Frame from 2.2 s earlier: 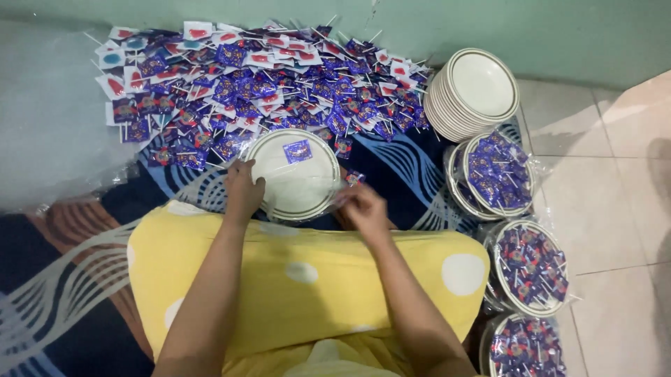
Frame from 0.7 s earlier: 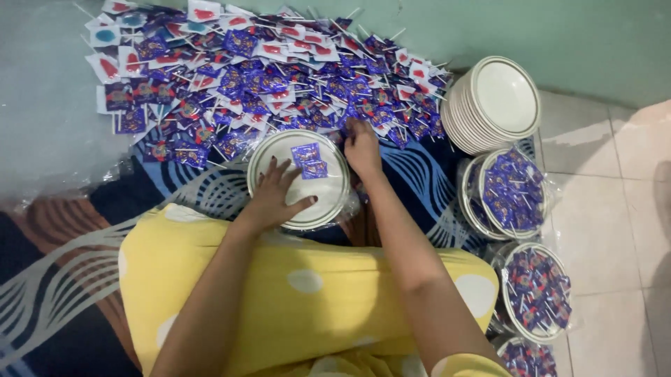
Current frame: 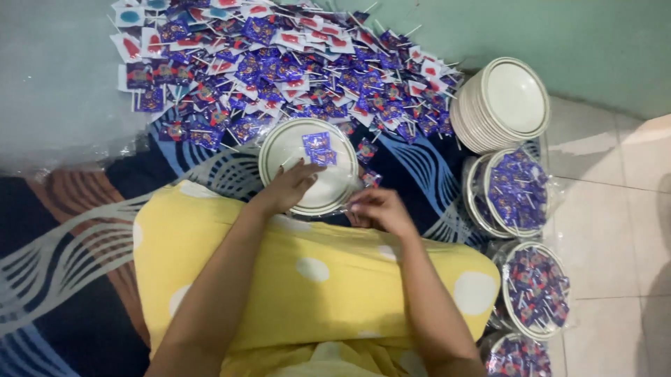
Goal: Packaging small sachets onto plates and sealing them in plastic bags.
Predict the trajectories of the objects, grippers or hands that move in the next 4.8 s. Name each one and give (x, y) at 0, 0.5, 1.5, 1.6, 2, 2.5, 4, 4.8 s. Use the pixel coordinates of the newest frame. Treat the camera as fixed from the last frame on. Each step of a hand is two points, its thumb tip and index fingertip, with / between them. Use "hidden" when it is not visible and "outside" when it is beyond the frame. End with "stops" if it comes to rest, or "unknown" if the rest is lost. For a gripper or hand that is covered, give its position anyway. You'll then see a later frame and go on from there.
purple lollipop sachet: (356, 208) (345, 195) (324, 170) stops
purple lollipop sachet: hidden hidden hidden hidden (339, 113) (367, 179) (289, 172) (291, 173)
left hand: (316, 175)/(326, 169) (326, 207)/(327, 188) (301, 175)/(293, 155) (301, 175)/(293, 155) (301, 179)/(294, 159) (299, 174)/(294, 155) (278, 180)/(279, 165) (281, 177)/(284, 164)
right hand: (349, 212)/(348, 200) (324, 209)/(324, 203) (351, 155)/(350, 152) (346, 139)/(340, 131) (338, 118)/(338, 105) (368, 183)/(370, 174) (289, 207)/(300, 211) (393, 162)/(387, 154)

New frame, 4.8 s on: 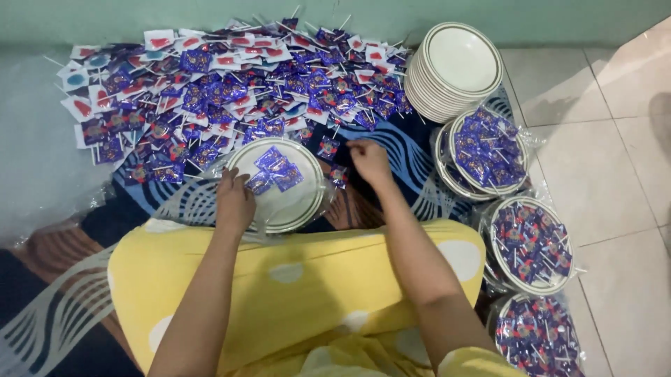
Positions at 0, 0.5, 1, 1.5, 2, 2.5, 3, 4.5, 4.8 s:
purple lollipop sachet: hidden hidden hidden (320, 213) (289, 209) (281, 202) (272, 202) (272, 202) hidden
left hand: (247, 192)/(248, 178) (248, 192)/(247, 177) (248, 198)/(246, 182) (252, 200)/(247, 194) (254, 201)/(247, 189) (250, 200)/(248, 187) (246, 200)/(245, 182) (255, 215)/(244, 194) (270, 202)/(261, 179)
right hand: (351, 151)/(344, 145) (355, 145)/(355, 127) (348, 164)/(358, 148) (318, 218)/(319, 213) (297, 216)/(299, 208) (295, 231)/(300, 225) (341, 171)/(337, 180) (297, 212)/(302, 209) (278, 232)/(292, 233)

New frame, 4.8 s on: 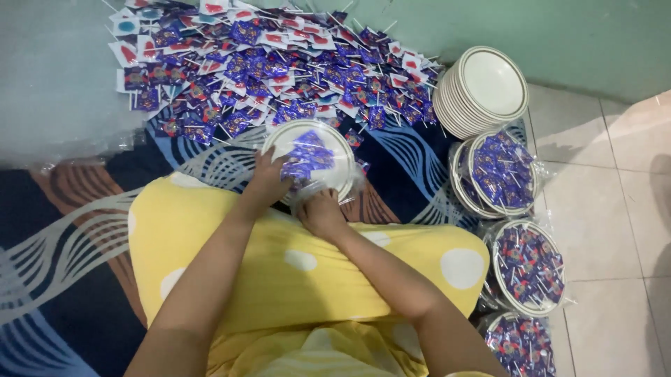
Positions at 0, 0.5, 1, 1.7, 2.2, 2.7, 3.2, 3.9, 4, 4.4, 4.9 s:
cream plate in clear plastic bag: (308, 164) (317, 158) stops
purple lollipop sachet: hidden (231, 117) (229, 132) (309, 164) (301, 162) (301, 152) stops
purple lollipop sachet: hidden hidden hidden hidden hidden (375, 109) (394, 138) (325, 187) (322, 187) (326, 179) (330, 163)
left hand: (292, 180)/(288, 157) (244, 140)/(247, 119) (242, 143)/(242, 141) (313, 184)/(317, 182) (313, 203)/(303, 176) (324, 200)/(304, 178) (330, 200)/(310, 167) (269, 169)/(264, 165) (249, 165)/(243, 155) (208, 152)/(200, 129) (212, 145)/(212, 138)
right hand: (296, 210)/(307, 214) (282, 187)/(288, 182) (305, 214)/(306, 201) (424, 172)/(419, 167) (384, 149)/(384, 140) (370, 131)/(371, 112) (393, 140)/(394, 133) (325, 204)/(323, 187) (325, 200)/(318, 188) (320, 213)/(320, 186) (321, 210)/(324, 186)

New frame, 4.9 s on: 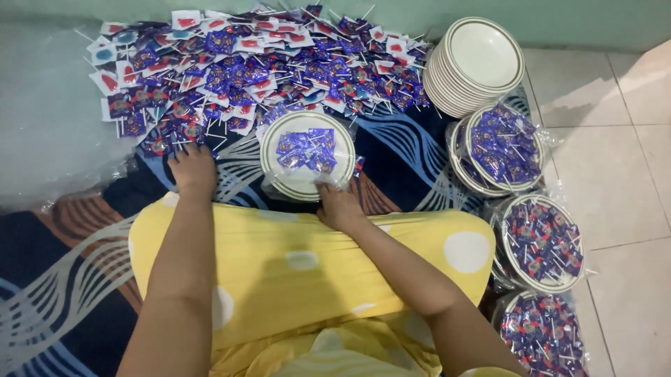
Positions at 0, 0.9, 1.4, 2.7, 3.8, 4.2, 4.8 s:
purple lollipop sachet: (189, 149) (273, 178) (309, 188) (297, 161) (297, 161) (297, 161) hidden
purple lollipop sachet: hidden hidden hidden (408, 120) (295, 220) (313, 192) (319, 154)
left hand: (203, 160)/(203, 153) (274, 185)/(272, 179) (303, 197)/(306, 195) (313, 203)/(315, 188) (240, 156)/(244, 159) (240, 154)/(243, 156) (234, 134)/(228, 118)
right hand: (320, 211)/(320, 186) (437, 153)/(431, 147) (421, 154)/(414, 149) (399, 129)/(410, 116) (302, 231)/(305, 226) (315, 204)/(316, 195) (313, 206)/(308, 191)

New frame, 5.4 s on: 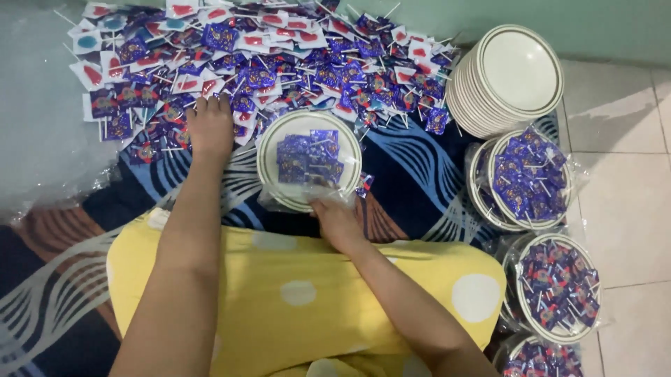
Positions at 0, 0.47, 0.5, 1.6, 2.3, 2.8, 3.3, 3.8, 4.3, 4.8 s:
purple lollipop sachet: (213, 101) (228, 140) (241, 146) (312, 195) (312, 195) (312, 195) hidden hidden hidden hidden
purple lollipop sachet: hidden hidden hidden (218, 133) (227, 144) (315, 220) (295, 185) (297, 189) (297, 189) hidden
purple lollipop sachet: hidden hidden hidden hidden hidden hidden hidden hidden (251, 82) (303, 198)
left hand: (221, 107)/(224, 95) (239, 147)/(234, 135) (248, 154)/(244, 140) (245, 161)/(237, 144) (229, 147)/(220, 137) (318, 229)/(328, 220) (317, 209)/(313, 188) (260, 150)/(254, 153) (268, 106)/(262, 86) (301, 205)/(305, 196)
right hand: (323, 216)/(313, 205) (308, 214)/(305, 204) (306, 214)/(303, 206) (358, 185)/(351, 182) (352, 185)/(345, 183) (373, 188)/(366, 186) (362, 184)/(355, 181) (362, 176)/(353, 173) (365, 169)/(358, 166) (398, 149)/(397, 143)

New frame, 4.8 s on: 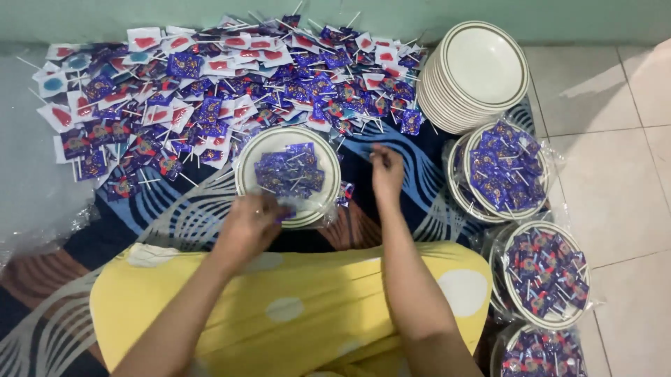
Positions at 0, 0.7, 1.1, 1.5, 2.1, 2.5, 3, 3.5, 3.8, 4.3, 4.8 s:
purple lollipop sachet: (281, 213) (281, 208) (270, 200) hidden hidden hidden hidden hidden hidden hidden hidden
purple lollipop sachet: (411, 121) (407, 122) (404, 151) (322, 226) (299, 209) (297, 205) hidden hidden hidden hidden hidden
purple lollipop sachet with white back: hidden hidden hidden hidden hidden hidden (212, 151) (218, 141) (218, 145) (256, 222) (277, 204)
left hand: (280, 220)/(282, 211) (279, 214)/(281, 216) (292, 237)/(286, 208) (288, 227)/(272, 203) (288, 236)/(290, 209) (228, 199)/(225, 204) (197, 186)/(182, 167) (226, 155)/(221, 134) (216, 151)/(218, 149) (249, 224)/(253, 213) (282, 232)/(274, 207)
right hand: (373, 152)/(372, 147) (394, 149)/(400, 125) (401, 161)/(393, 155) (338, 231)/(329, 218) (304, 223)/(303, 198) (304, 234)/(299, 216) (302, 229)/(299, 213) (303, 227)/(303, 216) (302, 226)/(299, 212) (302, 216)/(301, 208) (329, 206)/(323, 200)

